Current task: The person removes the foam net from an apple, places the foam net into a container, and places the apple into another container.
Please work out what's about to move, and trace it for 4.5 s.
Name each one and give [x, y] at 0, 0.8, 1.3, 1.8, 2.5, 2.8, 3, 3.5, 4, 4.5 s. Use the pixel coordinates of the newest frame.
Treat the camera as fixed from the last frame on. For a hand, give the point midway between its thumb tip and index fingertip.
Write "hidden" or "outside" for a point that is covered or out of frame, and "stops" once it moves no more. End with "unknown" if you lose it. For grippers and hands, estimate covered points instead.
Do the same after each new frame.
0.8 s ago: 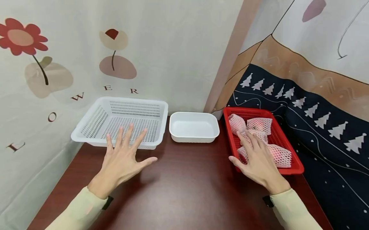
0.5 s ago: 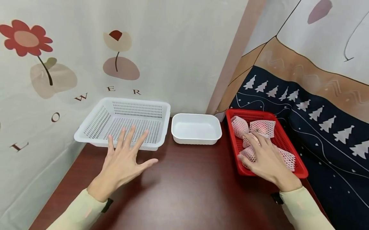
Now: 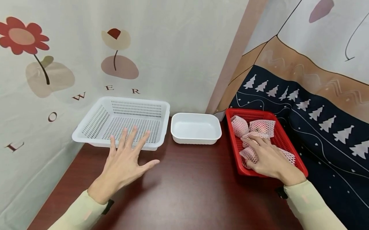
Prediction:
left hand: [148, 146] [153, 149] [156, 150] [162, 151] [166, 152] [168, 152] [168, 153] [170, 154] [173, 155] [180, 155]
right hand: [239, 150] [242, 159] [243, 162] [243, 162] [245, 162] [246, 160] [247, 161] [246, 161] [245, 160] [243, 154]

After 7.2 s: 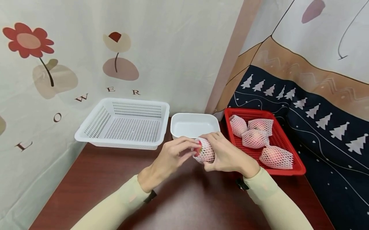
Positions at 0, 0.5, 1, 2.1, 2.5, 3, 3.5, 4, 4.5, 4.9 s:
red apple: [204, 150] [200, 151] [197, 152] [190, 151] [187, 148] [183, 147] [182, 146] [181, 146] stops
white foam net sleeve: [205, 151] [201, 151] [199, 152] [194, 151] [194, 148] [191, 147] [190, 146] stops
left hand: [193, 151] [191, 154] [189, 155] [184, 155] [180, 152] [177, 151] [177, 148] [177, 147] stops
right hand: [197, 151] [192, 152] [190, 148] [184, 148] [187, 147] [189, 149] [192, 148] [194, 148] stops

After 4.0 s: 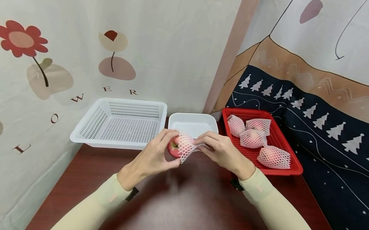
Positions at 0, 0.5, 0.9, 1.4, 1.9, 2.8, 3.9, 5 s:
red apple: [178, 146] [177, 145] [177, 144] [176, 145] [174, 145] [170, 146] [169, 146] [165, 144]
white foam net sleeve: [187, 146] [188, 145] [188, 145] [189, 144] [189, 144] [187, 146] [190, 145] [196, 141]
left hand: [175, 148] [175, 147] [174, 146] [174, 146] [173, 147] [169, 149] [166, 148] [163, 145]
right hand: [191, 149] [192, 148] [193, 147] [194, 146] [195, 146] [193, 147] [197, 145] [204, 138]

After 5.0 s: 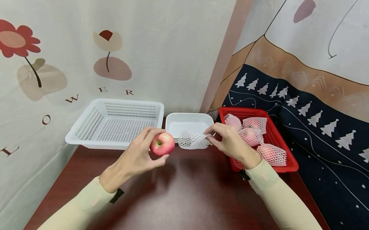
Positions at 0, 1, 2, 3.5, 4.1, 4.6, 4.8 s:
red apple: [162, 144] [158, 144] [158, 144] [153, 137] [149, 134] [145, 129] [144, 127]
white foam net sleeve: [193, 141] [199, 127] [200, 123] [203, 126] stops
left hand: [160, 145] [156, 143] [156, 144] [152, 137] [146, 134] [143, 129] [141, 126]
right hand: [201, 137] [201, 121] [201, 117] [200, 122] [203, 129] [201, 135] [200, 138]

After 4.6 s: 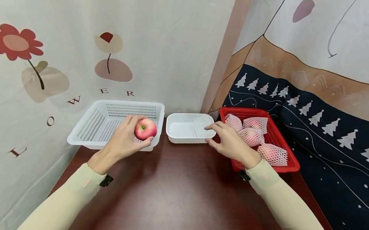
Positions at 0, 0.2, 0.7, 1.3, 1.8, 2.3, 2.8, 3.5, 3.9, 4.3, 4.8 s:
red apple: [145, 130] [144, 127] [139, 119] [129, 111] [125, 107] [136, 111] [147, 117] [151, 123] stops
left hand: [143, 129] [142, 127] [136, 119] [125, 110] [119, 107] [129, 110] [143, 118] [147, 125] stops
right hand: [201, 135] [200, 138] [196, 143] [191, 150] [188, 155] [187, 157] [188, 158] [190, 161] [191, 158] [191, 157] [193, 153]

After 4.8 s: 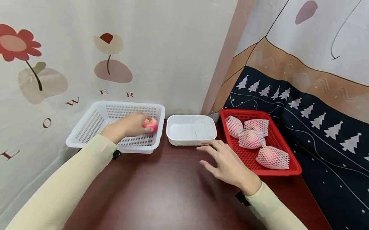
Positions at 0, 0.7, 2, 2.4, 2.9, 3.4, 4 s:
left hand: [147, 125] [147, 132] [152, 146] [157, 149] [162, 151] [166, 154] [172, 155]
right hand: [194, 155] [201, 151] [217, 138] [223, 133] [231, 129] [237, 131] [240, 132]

